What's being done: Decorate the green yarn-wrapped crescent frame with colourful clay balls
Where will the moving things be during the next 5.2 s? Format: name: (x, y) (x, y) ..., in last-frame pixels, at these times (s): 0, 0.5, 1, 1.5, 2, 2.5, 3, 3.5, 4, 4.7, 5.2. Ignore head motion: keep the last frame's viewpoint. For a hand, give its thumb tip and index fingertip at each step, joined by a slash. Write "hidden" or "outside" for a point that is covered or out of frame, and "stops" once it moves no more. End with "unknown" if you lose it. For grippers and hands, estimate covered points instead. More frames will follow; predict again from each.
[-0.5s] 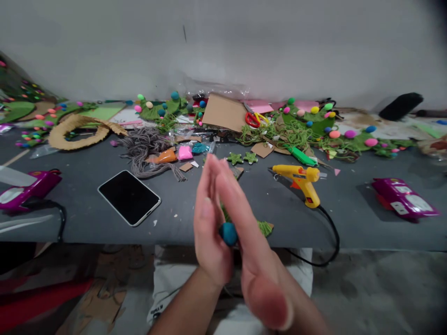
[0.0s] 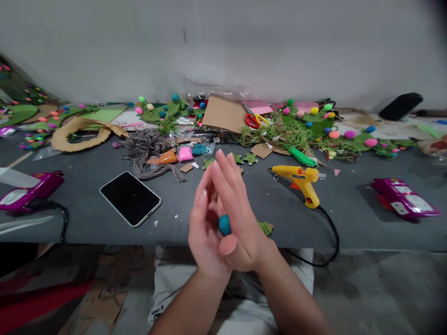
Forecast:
teal clay ball: (225, 224) (208, 178) (219, 160) (216, 159) (212, 157) (211, 157) (211, 158) (211, 158) (210, 158) (207, 154) hidden
small green yarn star: (251, 158) (251, 158) (247, 157) (227, 136) (230, 139) (229, 136) (229, 138) (232, 138) (229, 135) (234, 146) hidden
left hand: (202, 191)/(214, 172) (215, 153)/(216, 146) (236, 144)/(235, 143) (239, 142)/(234, 146) (234, 138)/(230, 143) (227, 136)/(226, 143) (229, 138)/(230, 142) (228, 137)/(228, 143) (228, 134)/(224, 142) (206, 134)/(218, 129) unknown

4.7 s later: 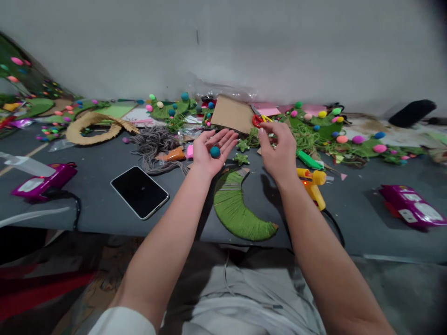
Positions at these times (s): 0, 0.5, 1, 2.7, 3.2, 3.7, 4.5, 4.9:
teal clay ball: (215, 152) hidden hidden hidden hidden hidden (240, 154) (242, 152)
right hand: (259, 132)/(256, 128) (212, 162)/(205, 133) (221, 160)/(209, 126) (230, 151)/(227, 123) (237, 144)/(230, 107) (225, 158)/(213, 117) (246, 140)/(242, 133) (237, 155)/(238, 149)

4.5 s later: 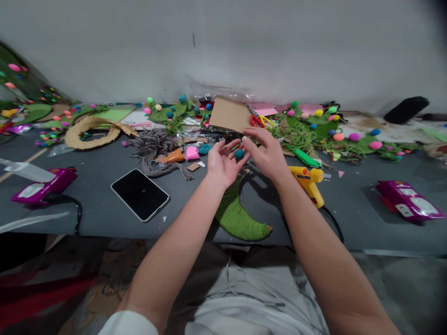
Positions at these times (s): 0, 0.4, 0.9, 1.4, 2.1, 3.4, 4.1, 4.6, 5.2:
teal clay ball: (239, 154) (240, 152) (225, 152) (212, 151) (212, 151) (229, 158) stops
yellow hot glue gun: (307, 178) (307, 178) (307, 178) (307, 178) (279, 170) (276, 173) stops
left hand: (227, 141)/(237, 138) (223, 136)/(236, 138) (237, 142)/(244, 142) (212, 135)/(217, 128) (214, 134)/(220, 127) (234, 143)/(238, 142) (237, 145)/(239, 145) stops
right hand: (244, 140)/(240, 134) (235, 156)/(236, 150) (233, 156)/(238, 143) (327, 252)/(320, 230) (267, 175)/(272, 180) (266, 182)/(267, 183) (264, 181)/(268, 183) (263, 181)/(264, 182) (265, 182)/(269, 185)

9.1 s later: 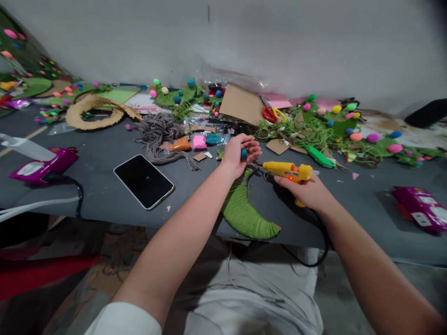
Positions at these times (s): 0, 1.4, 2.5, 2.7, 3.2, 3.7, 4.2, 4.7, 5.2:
right hand: (276, 178)/(273, 177) (276, 181)/(272, 177) (275, 181)/(268, 172) (274, 179)/(268, 172) (276, 181)/(274, 180) (274, 180)/(275, 180) (274, 180)/(273, 176) (274, 181)/(271, 178) (278, 182)/(283, 187)

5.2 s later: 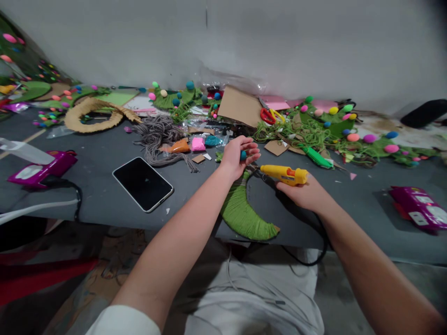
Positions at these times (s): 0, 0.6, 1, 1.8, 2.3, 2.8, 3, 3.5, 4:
teal clay ball: (243, 155) (243, 155) (243, 155) (242, 156) (242, 155) (243, 155) (241, 153) (234, 146) (253, 151)
yellow hot glue gun: (288, 175) (289, 175) (288, 175) (287, 175) (290, 175) (291, 174) (298, 171) (316, 150) (307, 167)
left hand: (250, 139)/(251, 139) (249, 139)/(252, 140) (249, 139)/(252, 141) (249, 139)/(251, 140) (249, 139)/(251, 140) (250, 139)/(252, 140) (248, 138)/(250, 138) (242, 131)/(247, 125) (253, 130)/(265, 129)
right hand: (277, 183)/(282, 188) (274, 182)/(271, 180) (272, 183)/(268, 176) (278, 186)/(285, 190) (273, 183)/(270, 179) (273, 180)/(270, 180) (282, 178)/(280, 176) (304, 163)/(311, 149) unknown

